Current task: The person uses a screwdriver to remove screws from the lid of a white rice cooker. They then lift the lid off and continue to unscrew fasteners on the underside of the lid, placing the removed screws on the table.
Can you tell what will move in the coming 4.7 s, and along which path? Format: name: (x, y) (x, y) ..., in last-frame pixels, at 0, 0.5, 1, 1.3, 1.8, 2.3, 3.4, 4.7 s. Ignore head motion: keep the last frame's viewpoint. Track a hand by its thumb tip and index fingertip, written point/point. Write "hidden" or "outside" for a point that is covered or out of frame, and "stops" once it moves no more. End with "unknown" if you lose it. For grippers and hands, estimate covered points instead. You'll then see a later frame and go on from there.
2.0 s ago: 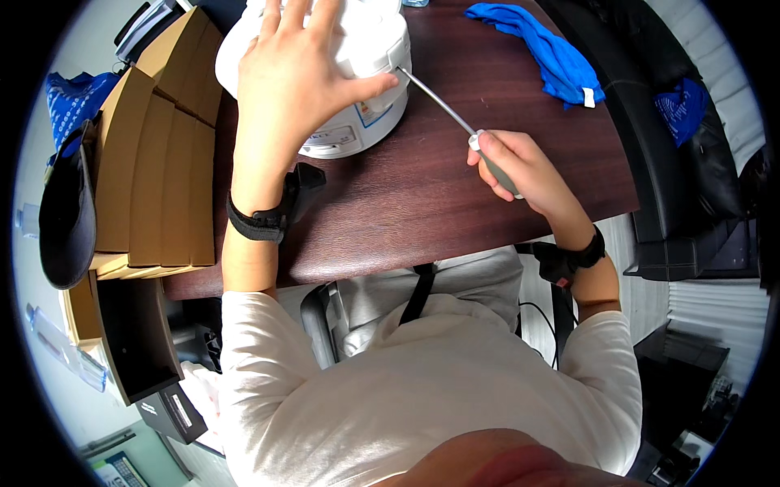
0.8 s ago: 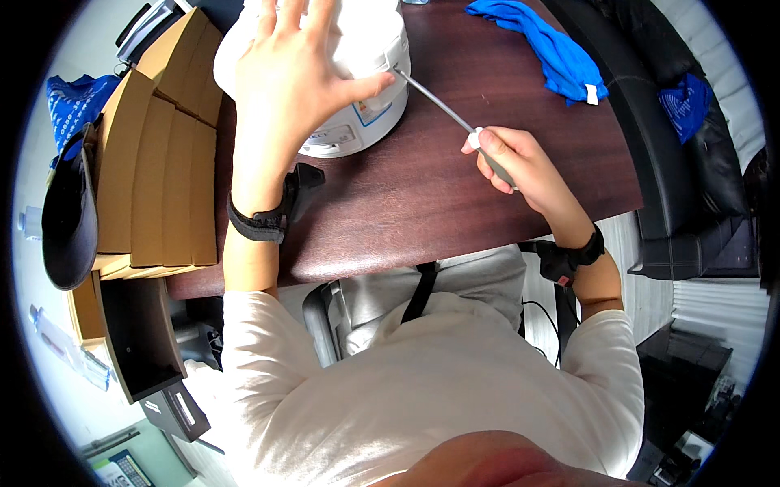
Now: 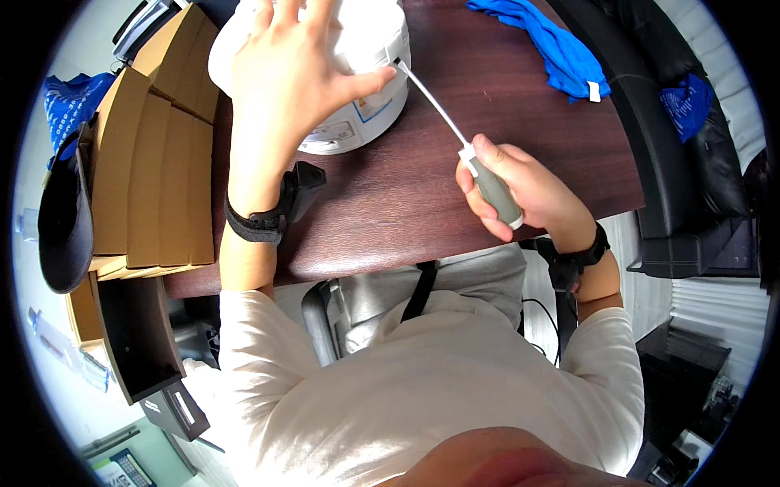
screwdriver with grey and white handle: (469, 155) (510, 94) (475, 148) (474, 150) (470, 156) (470, 154) (472, 144) (484, 124)
right hand: (477, 134)/(466, 190) (497, 110)/(516, 81) (488, 129)/(478, 180) (489, 130)/(475, 181) (484, 135)/(470, 186) (484, 134)/(471, 186) (487, 128)/(471, 174) (478, 129)/(490, 144)

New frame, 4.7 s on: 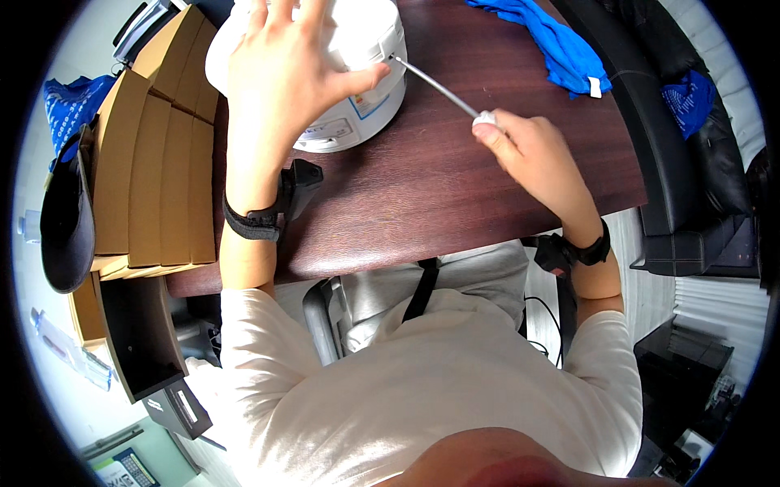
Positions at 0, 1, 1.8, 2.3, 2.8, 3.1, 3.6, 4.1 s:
screwdriver with grey and white handle: (483, 121) (470, 144) (473, 142) (508, 97) (477, 138) (472, 143) (467, 146) (465, 148)
right hand: (477, 125)/(489, 141) (485, 126)/(471, 171) (487, 125)/(473, 170) (496, 116)/(514, 90) (489, 123)/(469, 166) (486, 127)/(465, 171) (480, 132)/(462, 172) (465, 140)/(467, 174)

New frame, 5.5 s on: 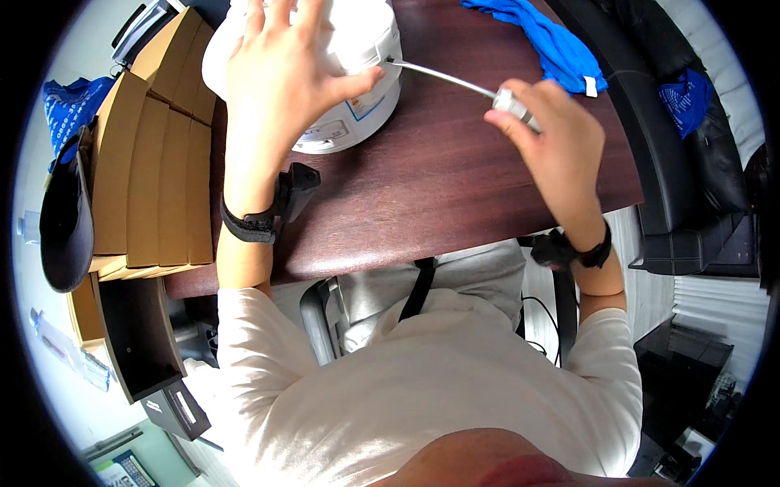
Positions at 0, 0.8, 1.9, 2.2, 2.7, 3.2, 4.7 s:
screwdriver with grey and white handle: (503, 101) (461, 146) (462, 156) (487, 124) (486, 115) (426, 64) (409, 53)
right hand: (489, 118)/(510, 94) (470, 130)/(457, 168) (465, 140)/(455, 176) (469, 137)/(486, 121) (474, 119)/(474, 127) (391, 68)/(397, 74) (388, 64)/(402, 55)

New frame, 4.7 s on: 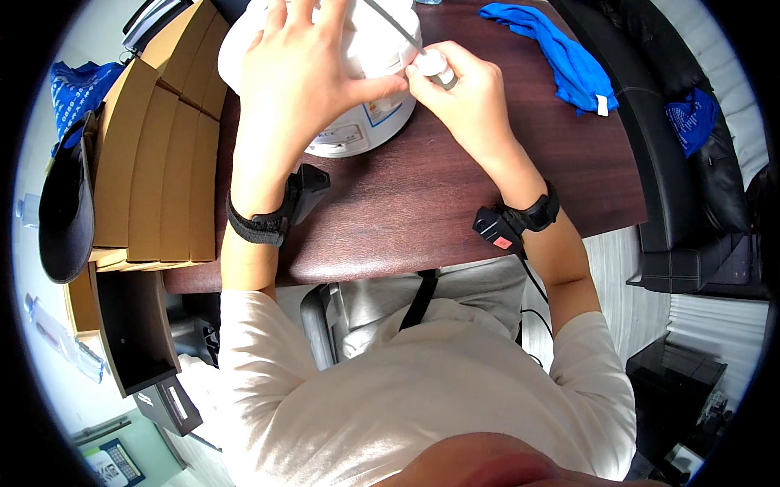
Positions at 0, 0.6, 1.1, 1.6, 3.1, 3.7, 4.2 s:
screwdriver with grey and white handle: (429, 62) (431, 65) (430, 72) (501, 53) (438, 86) (485, 78) (550, 67)
small white plastic hinge cover: hidden hidden hidden hidden hidden (464, 72) (507, 76)
left hand: (397, 75)/outside (389, 74)/outside (390, 75)/outside (396, 72)/outside (395, 47)/outside stops
right hand: (408, 72)/(422, 63) (406, 72)/(423, 65) (407, 81)/(423, 64) (482, 59)/(491, 61) (384, 110)/(428, 45) (458, 81)/(456, 65) (533, 68)/(532, 71)

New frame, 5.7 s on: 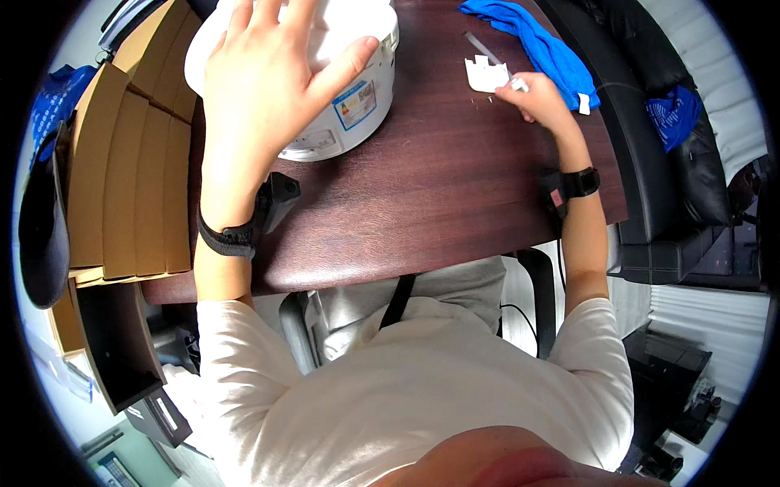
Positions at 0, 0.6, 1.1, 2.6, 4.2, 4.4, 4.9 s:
screwdriver with grey and white handle: (514, 82) (503, 88) (509, 72) (534, 58) (520, 127) (520, 127) (543, 125)
white rice cooker with hinged lid: (311, 73) (311, 71) (309, 71) (305, 67) (310, 91) stops
small white plastic hinge cover: (486, 74) (486, 74) (482, 69) (503, 63) (540, 86) stops
left hand: (369, 40)/outside (370, 39)/outside (368, 40)/outside (340, 60)/outside (344, 39)/outside (338, 39)/outside (382, 48)/(323, 17)
right hand: (497, 89)/(510, 96) (495, 94)/(505, 86) (494, 80)/(502, 88) (520, 56)/(529, 62) (512, 143)/(513, 124) (512, 144)/(514, 121) (540, 140)/(551, 122)

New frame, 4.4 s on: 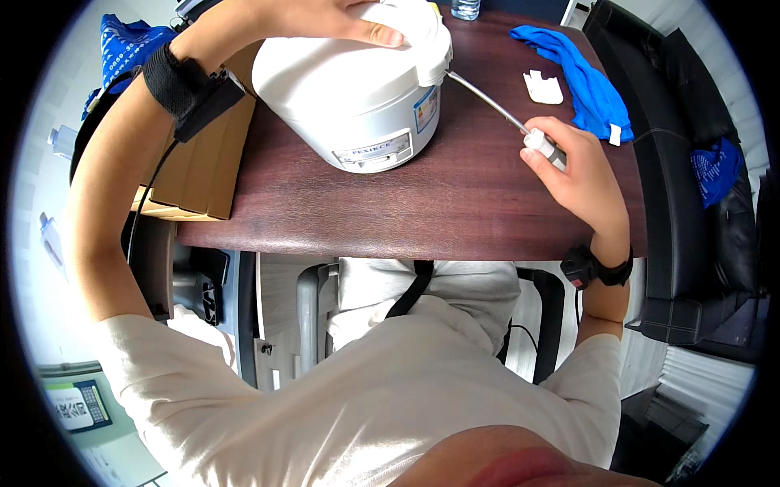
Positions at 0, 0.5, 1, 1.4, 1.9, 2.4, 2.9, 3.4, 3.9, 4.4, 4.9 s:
screwdriver with grey and white handle: (534, 139) (547, 133) (533, 144) (525, 146) (546, 112) (559, 121) (553, 129) (550, 143) (539, 149) (569, 114) outside
white rice cooker with hinged lid: (360, 85) (360, 85) (360, 85) (359, 87) (358, 91) (361, 86) (362, 83) (351, 85) (357, 81) (347, 91) (330, 88)
left hand: (386, 47)/(365, 1) (419, 57)/(379, 27) (415, 56)/(380, 25) (421, 50)/(373, 25) (451, 52)/(388, 12) (398, 12)/outside outside/(330, 19) outside outside outside unknown
right hand: (524, 153)/(530, 134) (543, 147)/(555, 132) (522, 155)/(528, 132) (513, 157)/(518, 131) (547, 129)/(547, 100) (551, 141)/(554, 120) (542, 141)/(547, 126) (540, 157)/(545, 141) (529, 162)/(535, 145) (538, 122)/(552, 122) outside

